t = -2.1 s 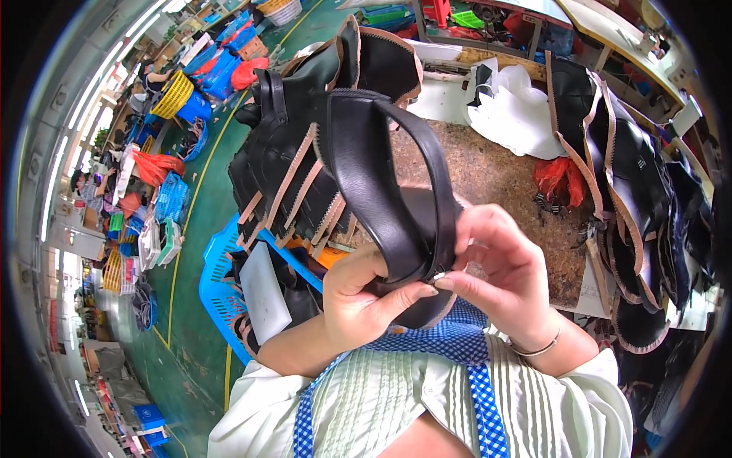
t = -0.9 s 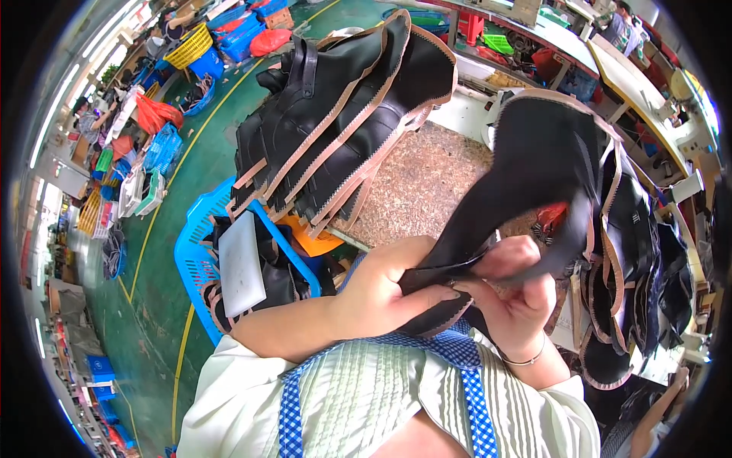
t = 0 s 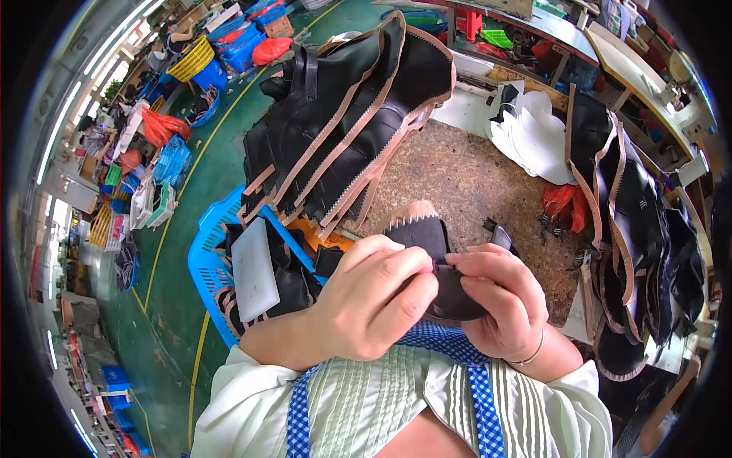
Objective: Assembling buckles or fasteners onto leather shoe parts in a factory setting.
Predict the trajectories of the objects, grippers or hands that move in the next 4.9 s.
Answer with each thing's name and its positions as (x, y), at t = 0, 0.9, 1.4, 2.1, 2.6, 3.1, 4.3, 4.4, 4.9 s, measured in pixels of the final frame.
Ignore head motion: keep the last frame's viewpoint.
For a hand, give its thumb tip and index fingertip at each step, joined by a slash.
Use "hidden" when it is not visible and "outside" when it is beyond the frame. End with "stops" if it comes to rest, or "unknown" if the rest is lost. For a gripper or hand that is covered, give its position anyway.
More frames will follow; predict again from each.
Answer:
black leather shoe upper: (440, 263) (429, 256) (444, 258) (497, 264) (644, 233) (636, 211) stops
black leather shoe upper: (315, 109) (315, 109) (315, 109) (315, 109) (337, 81) (435, 108) (392, 174) stops
small metal buckle: hidden hidden hidden hidden hidden hidden (452, 216) (455, 226) (453, 249)
left hand: (402, 298)/(428, 277) (396, 308)/(434, 285) (401, 317)/(432, 280) (448, 212)/(452, 143) (342, 96)/(335, 85) (404, 158)/(419, 137) (445, 212)/(451, 215) (444, 228)/(445, 224) (440, 257)/(447, 231)
right hand: (457, 305)/(466, 280) (469, 317)/(457, 283) (462, 321)/(453, 293) (504, 221)/(512, 203) (646, 211)/(663, 206) (642, 197)/(650, 183) (457, 226)/(461, 207) (458, 232)/(464, 210) (459, 248)/(462, 221)

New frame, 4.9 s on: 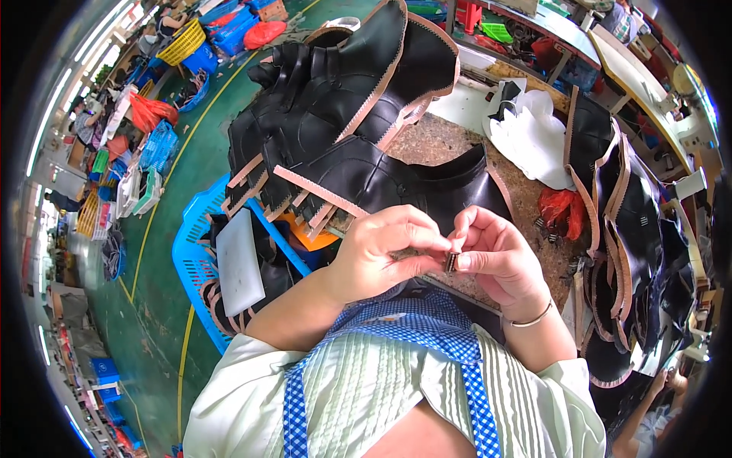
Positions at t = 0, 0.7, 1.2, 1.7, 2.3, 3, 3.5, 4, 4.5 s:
black leather shoe upper: (395, 185) (395, 185) (395, 185) (395, 185) (406, 196) (397, 271) (400, 292) (430, 278) (425, 269)
small metal buckle: (452, 261) (442, 253) (446, 234) (445, 235) (446, 251) (446, 273) (447, 278) (445, 284) (448, 291)
left hand: (437, 268)/(447, 243) (427, 261)/(431, 242) (436, 245)/(430, 235) (437, 238)/(432, 234) (405, 202)/(406, 153) (419, 280)/(437, 252) (429, 293)/(440, 261) (427, 286)/(421, 268) (429, 305)/(440, 272)
right hand: (458, 261)/(463, 232) (444, 265)/(455, 234) (452, 247)/(467, 240) (456, 252)/(458, 244) (471, 248)/(472, 235) (452, 278)/(452, 268) (450, 285)/(451, 274) (460, 279)/(453, 274) (456, 286)/(453, 281)

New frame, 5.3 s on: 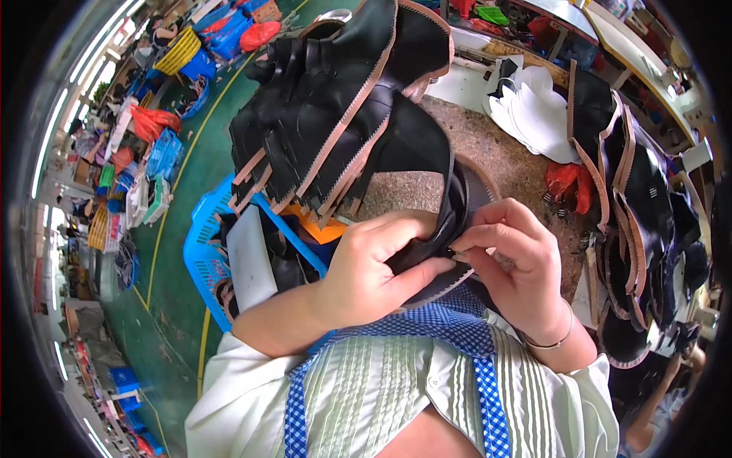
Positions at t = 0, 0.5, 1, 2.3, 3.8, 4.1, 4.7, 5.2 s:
black leather shoe upper: (440, 218) (428, 221) (436, 218) (546, 222) (473, 231) (474, 235) (424, 270) (416, 259)
small metal buckle: (451, 252) (449, 259) (447, 268) hidden hidden hidden hidden hidden
left hand: (441, 269)/(440, 240) (426, 275)/(411, 263) (432, 281)/(420, 260) (417, 315)/(407, 290) (424, 296)/(424, 264) (426, 298)/(422, 267) (410, 305)/(419, 285) (398, 304)/(422, 286)
right hand: (467, 254)/(459, 246) (451, 269)/(472, 245) (453, 271)/(459, 261) (473, 298)/(481, 315) (453, 284)/(467, 275) (447, 283)/(466, 272) (459, 308)/(464, 286) (459, 317)/(456, 310)

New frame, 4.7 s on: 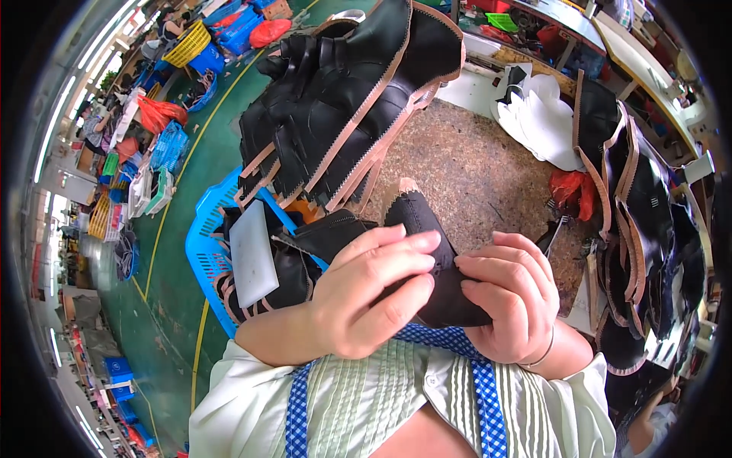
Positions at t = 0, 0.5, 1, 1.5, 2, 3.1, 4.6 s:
black leather shoe upper: (435, 263) (429, 250) (334, 248) (317, 262) (332, 258) (387, 272) (361, 226)
left hand: (418, 298)/(429, 278) (406, 297)/(432, 279) (406, 290)/(433, 259) (401, 285)/(426, 258) (404, 304)/(439, 273) (434, 328)/(441, 307) (417, 285)/(447, 260)
right hand: (466, 303)/(472, 281) (466, 312)/(463, 304) (468, 296)/(459, 267) (460, 286)/(457, 256) (468, 298)/(470, 289) (469, 308)/(470, 273) (480, 286)/(478, 256)

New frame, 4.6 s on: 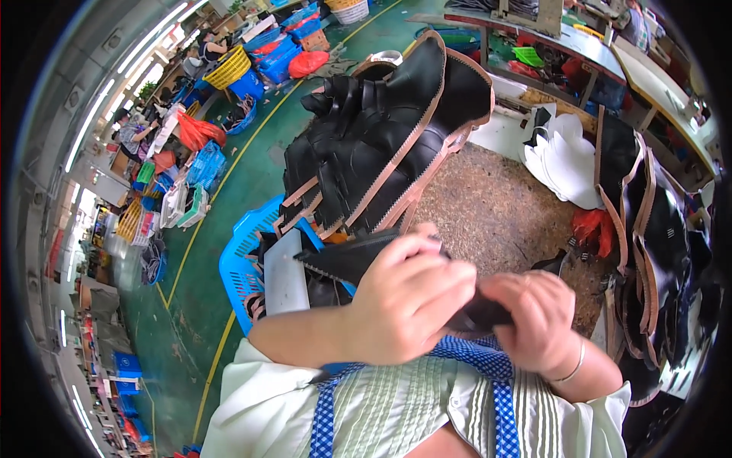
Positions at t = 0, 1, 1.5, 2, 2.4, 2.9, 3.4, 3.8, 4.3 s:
black leather shoe upper: (395, 258) (668, 249) stops
black leather shoe upper: (372, 132) (382, 83) (446, 232) (462, 215) (449, 217) (449, 217) (449, 217) (449, 217) (457, 216)
small metal buckle: hidden hidden hidden hidden (486, 300) (480, 285) (476, 280) (470, 290) hidden
left hand: (442, 310)/(468, 287) (388, 97)/(386, 95) (442, 260)/(447, 254) (464, 258)/(466, 241) (479, 290)/(483, 287) (471, 291)/(476, 280) (463, 288)/(467, 275) (461, 296)/(469, 280) (445, 232)/(437, 196)
right hand: (497, 313)/(495, 285) (694, 216)/(705, 208) (572, 242)/(578, 234) (556, 243)/(560, 229) (482, 305)/(495, 293) (488, 314)/(481, 299) (484, 291)/(487, 282) (471, 307)/(470, 287) (487, 283)/(486, 272)

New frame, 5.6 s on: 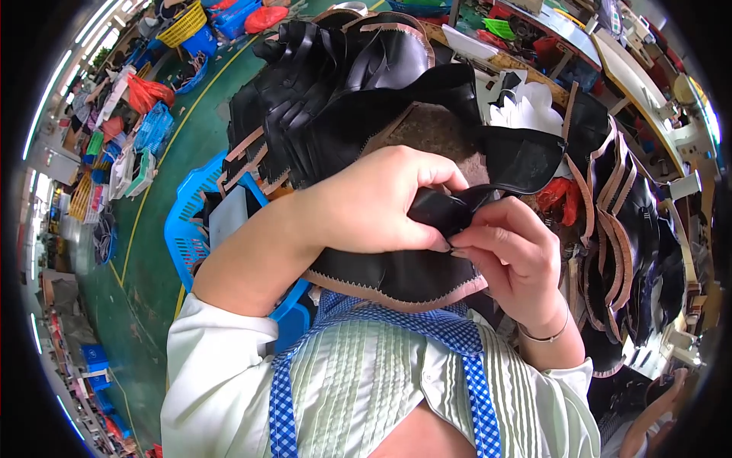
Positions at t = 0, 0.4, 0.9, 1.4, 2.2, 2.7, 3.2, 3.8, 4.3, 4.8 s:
black leather shoe upper: (432, 235) (450, 218) (456, 217) (468, 207) (461, 189) (450, 201) (542, 197) (563, 234) (564, 239) (492, 148)
small metal buckle: (453, 247) (466, 239) (467, 244) (471, 253) (461, 266) (459, 279) hidden hidden hidden hidden
left hand: (433, 246)/(463, 207) (445, 248)/(457, 197) (440, 249)/(436, 210) (439, 259)/(439, 225) (439, 287)/(428, 265) (437, 292)/(444, 258) (434, 292)/(443, 255) (447, 291)/(461, 259) (455, 292)/(462, 267) (438, 296)/(449, 262)
right hand: (463, 251)/(460, 239) (468, 249)/(481, 230) (468, 253)/(487, 237) (469, 260)/(492, 246) (462, 275)/(487, 250) (459, 281)/(501, 241) (469, 286)/(472, 276) (524, 299)/(499, 277) (546, 280)/(527, 271) (486, 265)/(509, 255)

